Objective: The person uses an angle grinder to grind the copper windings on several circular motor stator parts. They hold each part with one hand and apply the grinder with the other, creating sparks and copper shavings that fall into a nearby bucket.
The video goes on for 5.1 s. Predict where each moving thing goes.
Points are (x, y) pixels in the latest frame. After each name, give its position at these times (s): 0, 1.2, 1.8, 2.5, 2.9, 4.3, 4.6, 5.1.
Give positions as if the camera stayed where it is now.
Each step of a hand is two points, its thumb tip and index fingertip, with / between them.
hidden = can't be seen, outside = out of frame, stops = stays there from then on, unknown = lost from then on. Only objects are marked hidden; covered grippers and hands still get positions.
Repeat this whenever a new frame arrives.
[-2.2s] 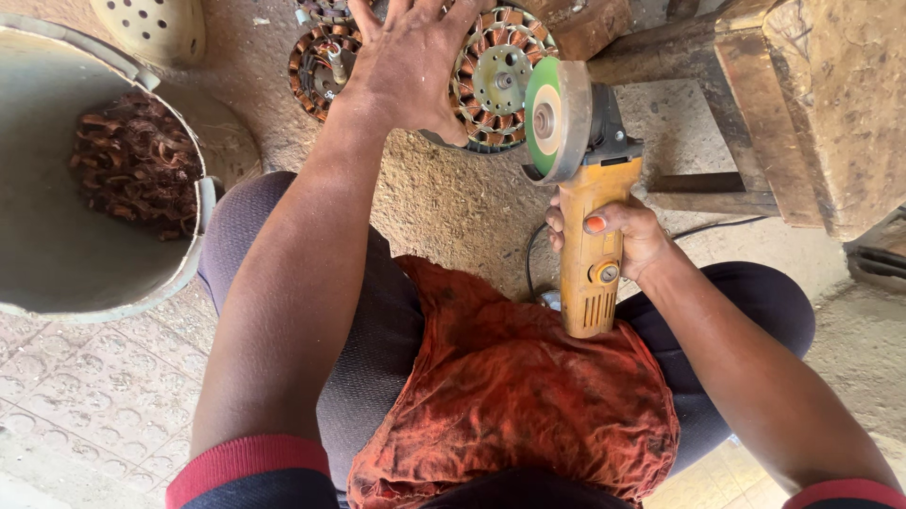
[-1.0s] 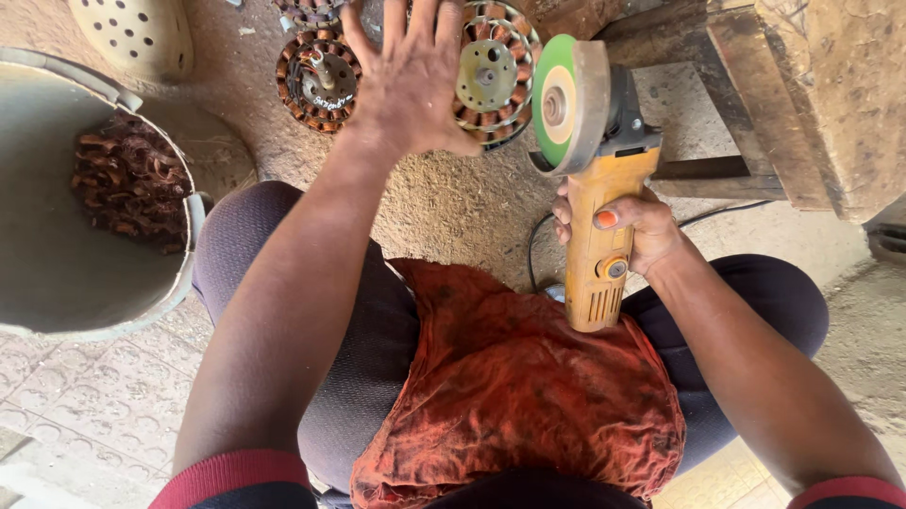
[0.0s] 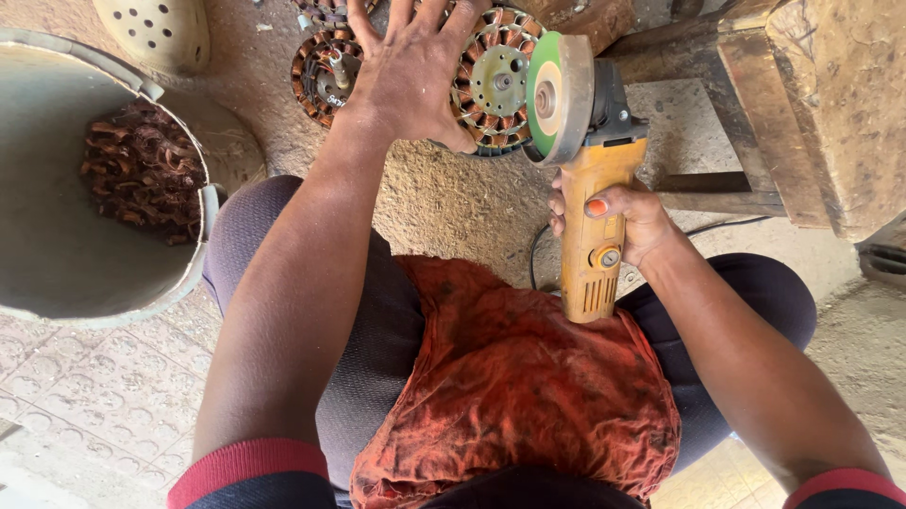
yellow angle grinder with green disc: (595, 174) (593, 184) (592, 199) (602, 185) (645, 161) (778, 130) (781, 127) (840, 118)
copper-wound stator with pale green plate: (501, 79) (496, 79) (499, 79) (490, 78) (495, 78) (363, 34) (342, 95) (321, 153)
left hand: (461, 152)/(481, 2) (459, 149)/(477, 1) (458, 150)/(479, 4) (443, 149)/outside (450, 150)/outside (380, 123)/outside (358, 218)/(247, 92) (276, 117)/(240, 79)
right hand: (600, 208)/(561, 182) (597, 219)/(558, 193) (595, 233)/(561, 203) (605, 221)/(568, 191) (645, 207)/(599, 171) (777, 171)/(726, 131) (782, 176)/(733, 131) (844, 168)/(782, 123)

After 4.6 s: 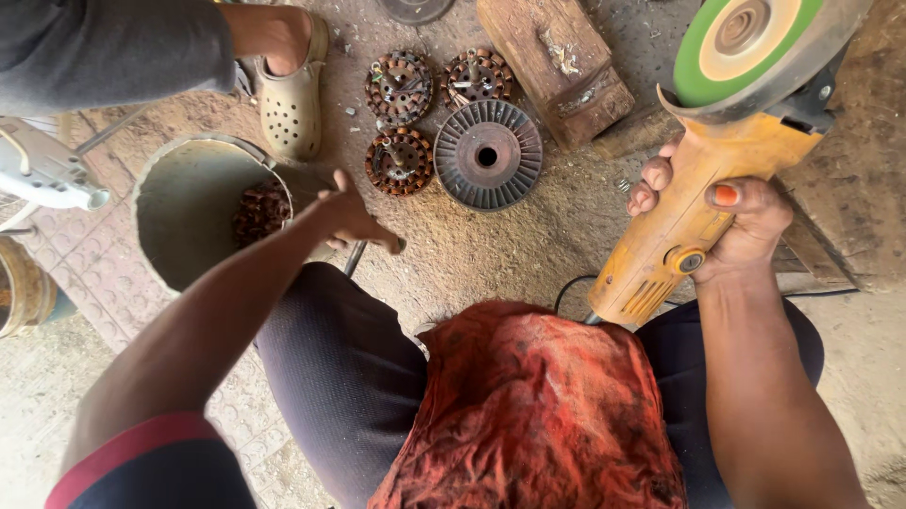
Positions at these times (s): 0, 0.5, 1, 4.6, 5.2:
yellow angle grinder with green disc: (722, 153) (776, 139) (807, 139) hidden (872, 199)
copper-wound stator with pale green plate: (358, 136) (358, 167) stops
left hand: (395, 249)/(332, 160) (352, 177)/(332, 152) (616, 314)/(649, 297) (349, 174)/(346, 122) (363, 277)/(423, 223)
right hand: (728, 197)/(683, 161) (787, 185)/(724, 149) (808, 175)/(738, 128) unknown

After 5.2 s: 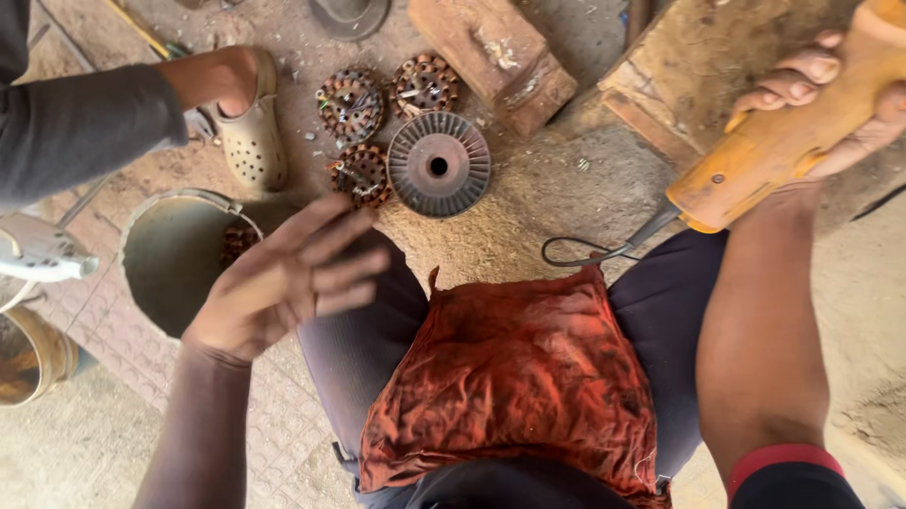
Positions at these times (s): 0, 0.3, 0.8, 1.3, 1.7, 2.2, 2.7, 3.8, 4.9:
yellow angle grinder with green disc: (821, 106) (824, 87) (840, 72) (873, 54) (851, 52) (853, 46) (828, 86) (793, 97) (843, 109)
dark copper-wound stator with shaft: hidden outside outside outside outside outside (500, 121) stops
left hand: (312, 268)/(375, 216) (359, 219)/(366, 202) (412, 143)/(408, 142) outside outside outside/(517, 4) outside (497, 116)/(466, 103) outside
right hand: (892, 89)/(834, 67) (876, 116)/(806, 71) (866, 105)/(805, 65) (904, 108)/(826, 61) (878, 99)/(810, 57) (893, 88)/(815, 58) (856, 114)/(794, 81) (825, 118)/(761, 93) (890, 124)/(823, 97)

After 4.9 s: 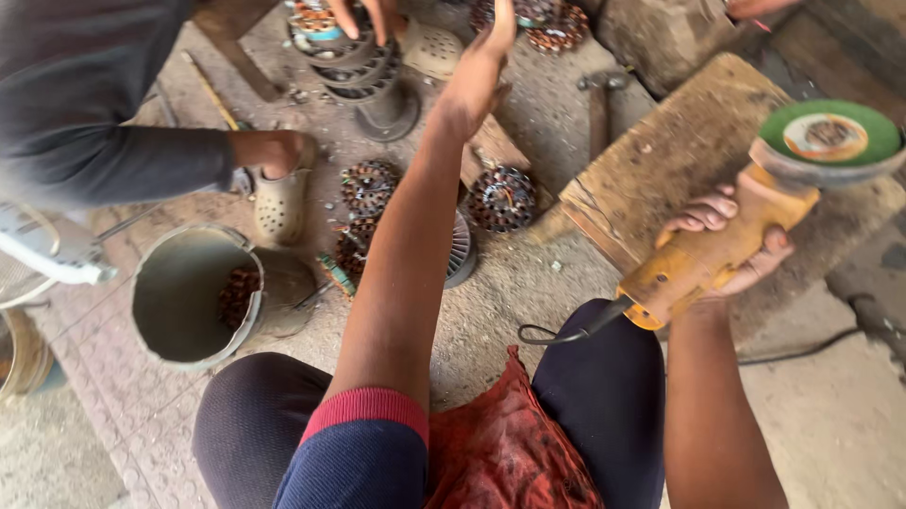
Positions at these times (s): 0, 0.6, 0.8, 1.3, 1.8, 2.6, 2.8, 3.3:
yellow angle grinder with green disc: (747, 219) (778, 216) (777, 220) (784, 222) (793, 224) (752, 222) (743, 248) (732, 269)
dark copper-wound stator with shaft: (503, 198) (503, 198) (503, 198) (525, 196) (511, 179) (432, 275) (447, 287) (443, 282)
left hand: (499, 20)/(493, 21) (557, 149)/(536, 120) (501, 202)/(503, 173) (516, 192)/(513, 181) (485, 108)/(495, 121) (444, 205)/(397, 178) (450, 243)/(432, 216) (426, 356)/(413, 356)
right hand: (781, 236)/(733, 208) (809, 241)/(756, 207) (811, 245)/(759, 212) (813, 248)/(762, 212) (827, 252)/(775, 214) (803, 234)/(749, 202) (801, 236)/(760, 208) (795, 220)/(773, 203)

